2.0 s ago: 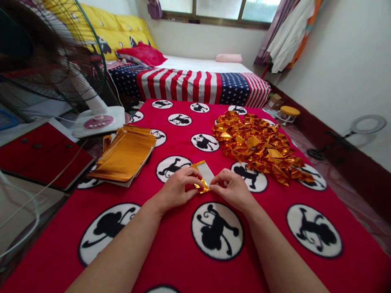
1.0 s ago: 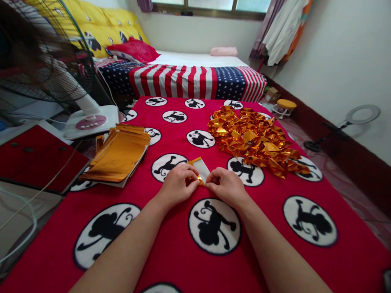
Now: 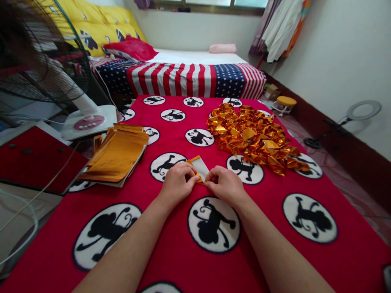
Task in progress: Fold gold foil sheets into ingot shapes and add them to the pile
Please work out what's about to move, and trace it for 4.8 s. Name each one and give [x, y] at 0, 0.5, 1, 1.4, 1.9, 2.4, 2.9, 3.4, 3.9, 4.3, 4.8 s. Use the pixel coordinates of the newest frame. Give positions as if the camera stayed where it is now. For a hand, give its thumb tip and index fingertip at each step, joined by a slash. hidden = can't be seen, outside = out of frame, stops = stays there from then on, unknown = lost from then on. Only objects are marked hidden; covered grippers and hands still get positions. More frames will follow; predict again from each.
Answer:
gold foil sheet with white backing: [199, 169] [199, 169] [199, 170] [198, 168] [198, 169] [198, 169] [198, 169] [193, 162] [193, 162] [196, 162] [201, 169]
left hand: [198, 176]/[196, 183] [197, 178]/[194, 182] [197, 178]/[194, 177] [196, 178]/[195, 179] [194, 177]/[199, 179] [198, 179]/[198, 179] [196, 176]/[198, 177] [192, 170]/[195, 172] [192, 169]/[197, 173] [191, 169]/[194, 170] [196, 179]/[197, 177]
right hand: [209, 182]/[207, 184] [209, 183]/[207, 184] [209, 183]/[207, 184] [200, 179]/[207, 182] [203, 182]/[207, 184] [208, 183]/[207, 183] [210, 174]/[208, 170] [211, 175]/[206, 165] [205, 168]/[204, 161] [205, 174]/[200, 171] [210, 183]/[201, 178]

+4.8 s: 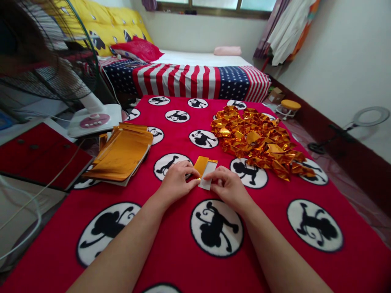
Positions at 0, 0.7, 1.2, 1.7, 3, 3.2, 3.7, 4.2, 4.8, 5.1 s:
right hand: [213, 185]/[204, 180] [206, 183]/[203, 185] [208, 180]/[207, 183] [207, 178]/[209, 182] [205, 178]/[206, 179] [205, 178]/[207, 178] [209, 177]/[210, 176] [211, 180]/[210, 179] [203, 182]/[206, 185] [207, 181]/[207, 181]

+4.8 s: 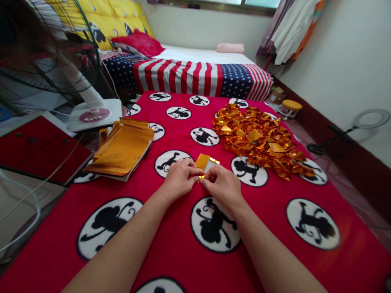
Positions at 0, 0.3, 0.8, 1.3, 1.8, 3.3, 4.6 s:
left hand: [198, 177]/[203, 175] [199, 178]/[204, 175] [200, 181]/[204, 174] [203, 177]/[204, 175] [202, 178]/[204, 176] [200, 171]/[204, 167] [201, 177]/[206, 167]
right hand: [203, 179]/[207, 182] [208, 178]/[208, 179] [212, 176]/[210, 177] [218, 165]/[218, 165] [200, 154]/[204, 157] [216, 180]/[211, 174] [207, 175]/[207, 176]

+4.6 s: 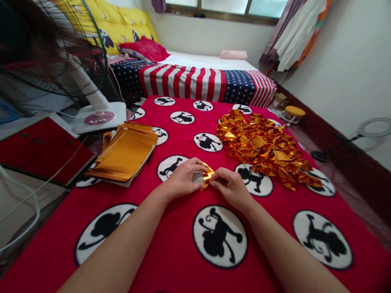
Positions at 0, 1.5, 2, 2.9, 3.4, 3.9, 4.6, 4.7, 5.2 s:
gold foil sheet with white backing: [204, 176] [209, 180] [209, 180] [210, 180] [211, 180] [210, 179] [215, 181] stops
left hand: [204, 185]/[210, 174] [203, 186]/[205, 190] [202, 185]/[202, 190] [201, 186]/[204, 188] [208, 183]/[204, 186] [205, 185]/[211, 185] stops
right hand: [211, 182]/[211, 184] [215, 189]/[214, 193] [215, 188]/[213, 192] [215, 187]/[213, 190] [214, 186]/[213, 190] [216, 185]/[215, 188] [226, 201]/[216, 191] [224, 201]/[215, 192] [218, 198]/[212, 198]

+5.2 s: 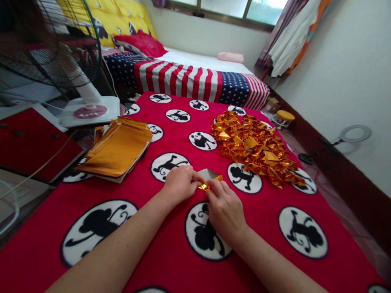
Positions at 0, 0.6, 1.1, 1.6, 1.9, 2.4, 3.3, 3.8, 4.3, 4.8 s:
left hand: [200, 181]/[204, 182] [186, 171]/[200, 171] [193, 176]/[202, 181] [206, 187]/[206, 190] [208, 191]/[207, 194] [208, 188]/[210, 191] [208, 182]/[208, 184] [206, 180]/[205, 185] [206, 180]/[205, 182] [207, 181]/[211, 182]
right hand: [211, 195]/[205, 195] [209, 190]/[203, 191] [216, 187]/[207, 189] [219, 183]/[210, 186] [218, 184]/[211, 186] [216, 187]/[212, 183] stops

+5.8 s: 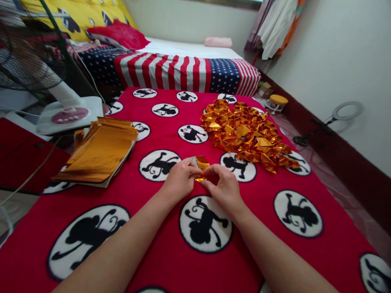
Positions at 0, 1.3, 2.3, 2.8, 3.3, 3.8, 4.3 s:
left hand: [197, 174]/[205, 176] [191, 169]/[196, 166] [190, 173]/[197, 174] [194, 177]/[199, 177] [193, 174]/[198, 175] [193, 171]/[197, 171] [194, 166]/[196, 166]
right hand: [203, 180]/[205, 176] [206, 179]/[203, 182] [209, 176]/[204, 178] [211, 175]/[206, 177] [211, 177]/[207, 177] [212, 173]/[209, 174] [212, 169]/[210, 172]

